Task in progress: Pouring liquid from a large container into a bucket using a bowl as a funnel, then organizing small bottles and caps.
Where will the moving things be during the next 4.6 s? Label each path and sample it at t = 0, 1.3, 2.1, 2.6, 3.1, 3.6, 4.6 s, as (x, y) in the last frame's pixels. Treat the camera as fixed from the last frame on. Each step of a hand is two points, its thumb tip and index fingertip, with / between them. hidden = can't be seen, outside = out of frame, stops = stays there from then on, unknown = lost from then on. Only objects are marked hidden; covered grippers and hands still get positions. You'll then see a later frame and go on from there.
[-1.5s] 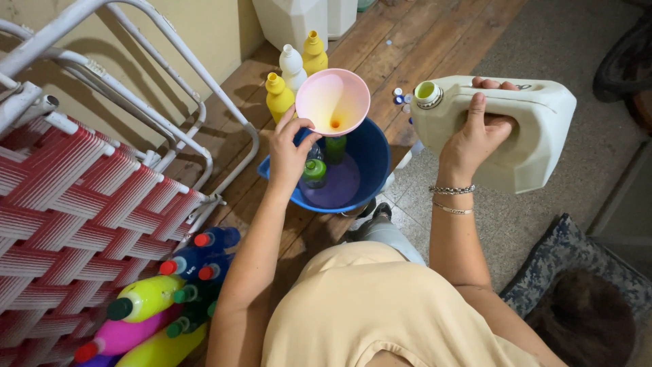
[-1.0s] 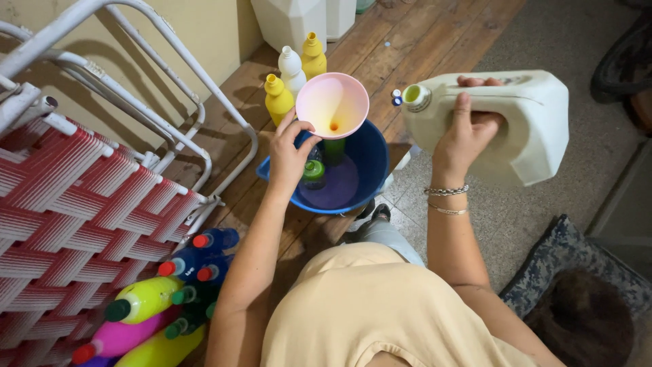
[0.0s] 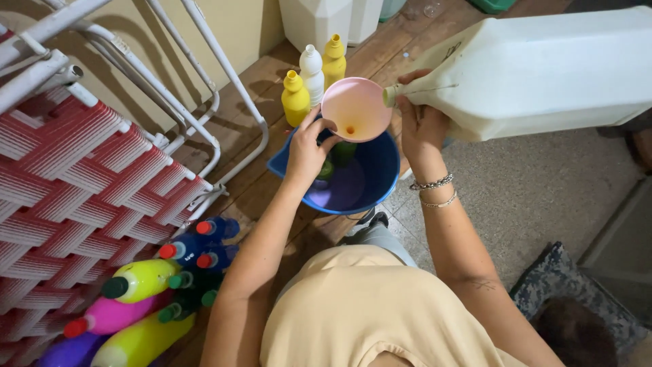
large white plastic jug: (530, 75) (518, 57) (494, 114) (504, 139) (507, 141) (509, 142) (494, 132)
pink funnel: (357, 109) (355, 108) (353, 108) (354, 108) (352, 105) (347, 103) (308, 136)
left hand: (342, 136)/(334, 131) (341, 134)/(335, 128) (340, 136)/(333, 129) (338, 135)/(332, 129) (337, 133)/(330, 127) (333, 133)/(325, 126) (297, 169)/(288, 164)
right hand: (402, 90)/(403, 84) (384, 90)/(390, 77) (463, 78)/(490, 65) (488, 102)/(515, 94) (491, 104)/(517, 96) (495, 105)/(520, 96) (477, 105)/(503, 94)

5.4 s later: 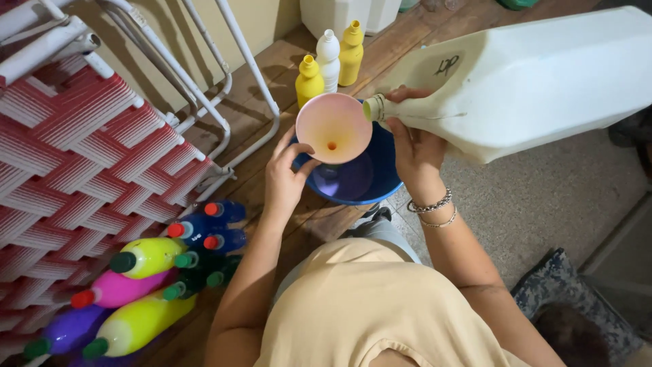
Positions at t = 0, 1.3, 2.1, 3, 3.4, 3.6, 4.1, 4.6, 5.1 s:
large white plastic jug: (514, 87) (501, 73) (495, 117) (533, 151) (566, 115) (578, 93) (563, 43) (564, 22) (561, 13)
pink funnel: (333, 128) (332, 127) (333, 128) (325, 108) (363, 88) (367, 89) (375, 95) stops
left hand: (320, 159)/(313, 152) (321, 160)/(313, 151) (319, 160)/(311, 153) (309, 146)/(304, 141) (346, 126)/(342, 118) (352, 124)/(348, 117) (365, 130)/(357, 122) stops
right hand: (377, 109)/(396, 91) (357, 122)/(361, 105) (486, 89)/(512, 76) (552, 121)/(569, 120) (573, 85)/(591, 80) (576, 66)/(598, 57) (442, 62)/(458, 42) (423, 73)/(429, 56) (417, 78)/(421, 64)

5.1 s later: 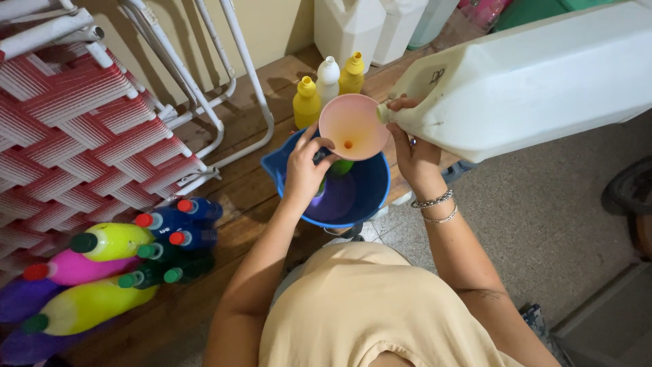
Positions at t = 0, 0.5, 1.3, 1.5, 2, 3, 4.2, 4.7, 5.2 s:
large white plastic jug: (520, 87) (518, 83) (510, 82) (509, 81) (472, 108) (451, 105) (415, 87) stops
pink funnel: (354, 126) (353, 127) (352, 126) (352, 126) (350, 124) (346, 120) (360, 126) (368, 127) (324, 126)
left hand: (339, 154)/(332, 147) (338, 154)/(332, 147) (337, 153)/(331, 147) (338, 153)/(331, 146) (335, 152)/(328, 146) (337, 152)/(329, 145) (354, 160)/(349, 155) (359, 163)/(357, 158) (320, 165)/(313, 162)
right hand: (388, 119)/(393, 107) (380, 121)/(385, 107) (378, 123)/(384, 108) (375, 126)/(381, 110) (460, 93)/(484, 79) (474, 72)/(483, 64) (446, 90)/(444, 82) (454, 130)/(452, 121) (441, 139)/(439, 131)

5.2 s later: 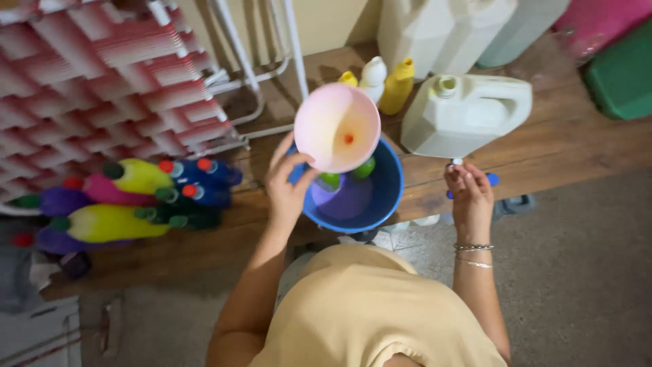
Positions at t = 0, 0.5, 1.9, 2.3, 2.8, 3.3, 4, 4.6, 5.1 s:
pink funnel: (337, 127) (246, 131) (274, 154) stops
small whitish bottle cap: hidden (462, 169) (462, 169) (462, 169) (462, 169) (462, 169) (462, 169) (452, 169) (440, 169)
left hand: (318, 165)/(311, 160) (250, 160)/(242, 162) (302, 173)/(287, 153) (327, 179)/(316, 157) (316, 195)/(303, 177) (326, 175)/(324, 156) (309, 190)/(303, 174) (312, 187)/(306, 171) (321, 174)/(324, 150)
right hand: (468, 173)/(467, 165) (457, 187)/(456, 179) (477, 203)/(483, 203) (478, 176)/(483, 174) (484, 158)/(484, 158) (486, 177)/(491, 175) (475, 172)/(480, 171) (463, 168)/(466, 157) (437, 176)/(445, 163)

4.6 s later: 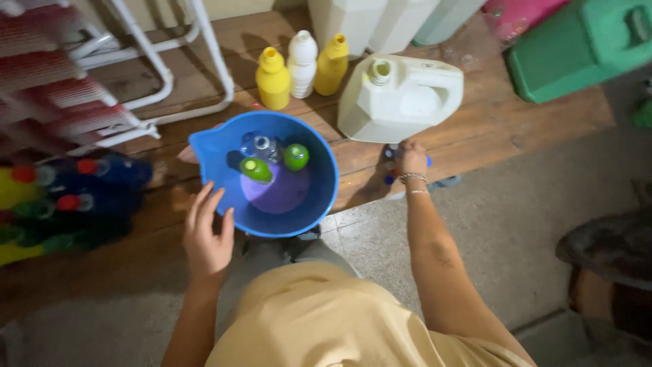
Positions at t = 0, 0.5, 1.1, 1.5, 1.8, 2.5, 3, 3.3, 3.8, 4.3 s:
small bottle of yellow-green liquid: (256, 170) (258, 171) (266, 173) (260, 171) (266, 172) (265, 173) (249, 168) (237, 169) (234, 171) (202, 159)
small whitish bottle cap: (389, 165) (376, 173) (306, 169) (258, 166) hidden hidden hidden hidden hidden (206, 157)
left hand: (231, 207)/(222, 191) (246, 183)/(247, 157) (251, 169)/(261, 157) (247, 179)/(253, 158) (251, 178)/(254, 157) (252, 168)/(264, 163) (256, 185)/(253, 152) (248, 185)/(240, 147) (250, 191)/(246, 155) (209, 182)/(180, 144)
right hand: (399, 156)/(402, 145) (373, 179)/(380, 165) (254, 171)/(246, 164) (253, 180)/(274, 173) (263, 167)/(269, 164) (253, 174)/(250, 160) (244, 175)/(271, 162) (231, 173)/(225, 153) (217, 200)/(235, 172) (163, 202)/(210, 159)

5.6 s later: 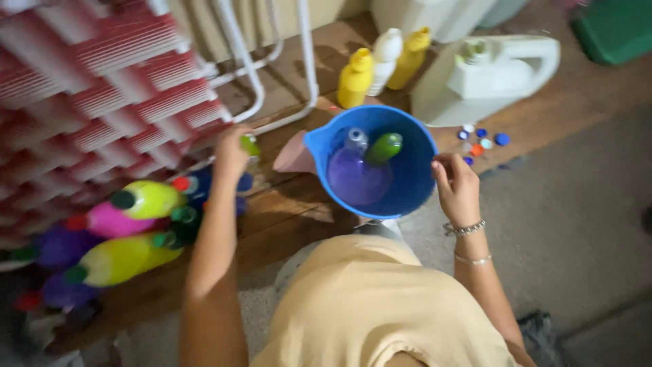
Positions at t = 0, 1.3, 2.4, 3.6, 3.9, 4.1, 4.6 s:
small bottle of yellow-green liquid: (383, 149) (383, 149) (385, 151) (391, 149) (409, 149) (419, 151) (418, 152)
left hand: (243, 147)/(253, 130) (376, 179)/(377, 162) (387, 142)/(385, 135) (403, 157)/(393, 132) (419, 166)/(418, 130) (426, 164)/(430, 132) (423, 167)/(428, 134)
right hand: (434, 162)/(434, 160) (471, 131)/(479, 126) (387, 142)/(385, 143) (389, 140)/(399, 135) (418, 148)/(430, 137) (432, 150)/(449, 139) (436, 158)/(446, 140)

